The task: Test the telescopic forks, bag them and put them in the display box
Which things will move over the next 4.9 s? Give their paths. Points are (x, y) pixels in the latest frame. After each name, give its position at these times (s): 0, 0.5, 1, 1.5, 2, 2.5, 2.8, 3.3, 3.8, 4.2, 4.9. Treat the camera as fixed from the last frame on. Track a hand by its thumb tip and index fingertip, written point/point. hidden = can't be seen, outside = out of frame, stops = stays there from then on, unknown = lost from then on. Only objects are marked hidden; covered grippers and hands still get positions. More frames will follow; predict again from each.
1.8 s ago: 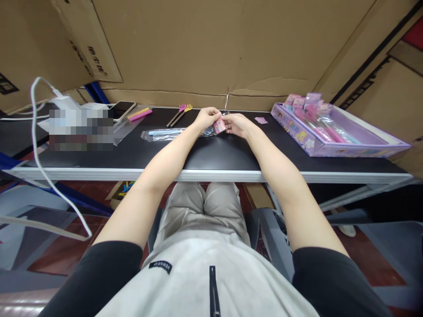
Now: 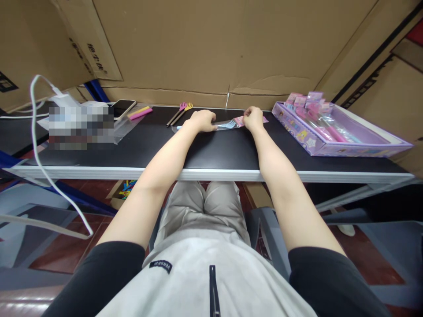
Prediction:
left hand: (214, 131)/(215, 125) (213, 131)/(213, 126) (216, 127)/(214, 126) (217, 126)/(219, 127) (214, 124)/(216, 125) (216, 125)/(214, 123) (216, 126)/(213, 122) (215, 126)/(211, 120) (215, 126)/(211, 120) (216, 126)/(215, 116) (216, 122)/(225, 110)
right hand: (248, 117)/(241, 115) (229, 119)/(230, 120) (220, 128)/(216, 126) (223, 127)/(217, 123) (222, 127)/(218, 126) (222, 126)/(218, 125) (221, 129)/(220, 126) (226, 131)/(221, 125) (229, 127)/(224, 123) (228, 125)/(223, 120) (224, 119)/(223, 116)

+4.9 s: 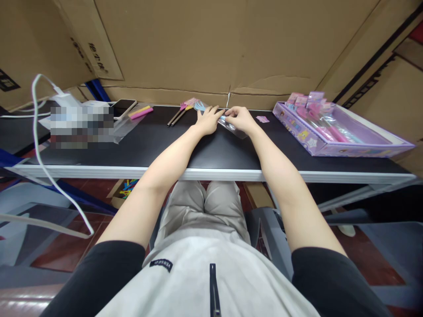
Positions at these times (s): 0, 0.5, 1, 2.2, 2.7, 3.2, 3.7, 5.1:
blue telescopic fork in clear bag: (219, 119) (220, 120) (220, 121) (217, 120) (219, 114) (227, 102) (248, 94) hidden
left hand: (217, 122)/(226, 110) (222, 124)/(232, 109) (218, 124)/(225, 109) (213, 121)/(218, 121) (215, 122)/(214, 102) (210, 123)/(207, 118) stops
right hand: (224, 119)/(223, 116) (223, 115)/(225, 117) (226, 119)/(225, 118) (219, 128)/(217, 121) (225, 121)/(223, 118) (232, 111)/(231, 108) (261, 102)/(259, 98) unknown

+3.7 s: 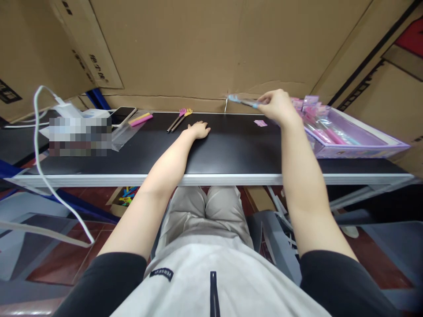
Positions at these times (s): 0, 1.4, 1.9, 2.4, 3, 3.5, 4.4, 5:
blue telescopic fork in clear bag: (248, 103) hidden hidden (317, 126) stops

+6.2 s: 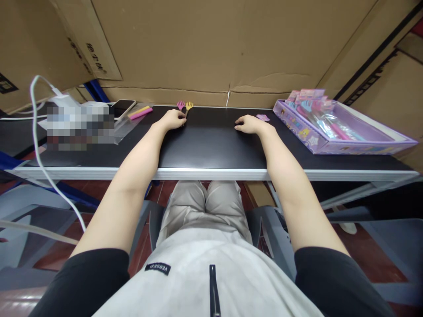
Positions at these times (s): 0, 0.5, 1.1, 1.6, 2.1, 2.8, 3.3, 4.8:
pink fork with metal shaft: (179, 109) (180, 108) (181, 107) (180, 111) (189, 103) (189, 112) (190, 111) (199, 114)
left hand: (184, 121)/(186, 119) (186, 122)/(188, 120) (188, 121)/(189, 117) (183, 123)/(177, 120) (188, 119)/(185, 122) (187, 122)/(185, 124) (187, 121)/(185, 121) (157, 118)/(143, 109)

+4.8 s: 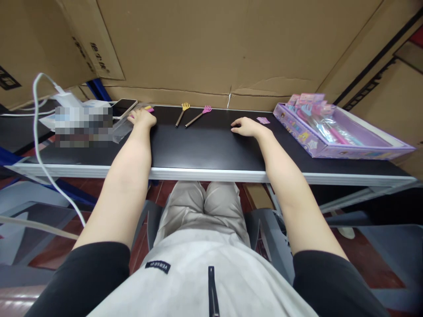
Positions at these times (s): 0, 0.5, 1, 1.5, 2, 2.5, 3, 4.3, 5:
pink fork with metal shaft: (200, 115) (200, 115) (200, 115) (200, 115) (200, 115) (199, 115) (213, 116) (226, 124) (222, 122)
pink handle sleeve: (149, 111) (151, 112) (158, 116) (166, 111) (175, 114) (176, 113) (176, 114) (188, 117) (188, 117)
left hand: (158, 118)/(144, 109) (160, 108)/(148, 114) (166, 119)/(158, 115) (170, 109)/(167, 111) (181, 111)/(177, 116) (182, 111)/(177, 116) (184, 111)/(179, 117) (195, 117)/(191, 120) (193, 118)/(192, 118)
right hand: (232, 130)/(229, 126) (232, 130)/(228, 127) (232, 130)/(228, 127) (232, 131)/(227, 126) (224, 125)/(219, 123) (200, 123)/(191, 117) (208, 121)/(206, 121) (222, 126)/(219, 126) (219, 122)/(216, 121)

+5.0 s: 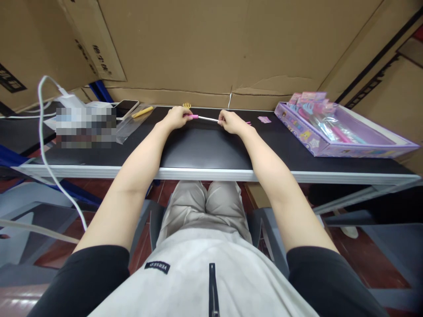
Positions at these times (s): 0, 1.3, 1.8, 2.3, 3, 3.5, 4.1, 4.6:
right hand: (220, 122)/(217, 121) (214, 119)/(217, 120) (214, 119)/(220, 119) (216, 118)/(222, 118) (213, 116)/(218, 118) (212, 118)/(215, 119) stops

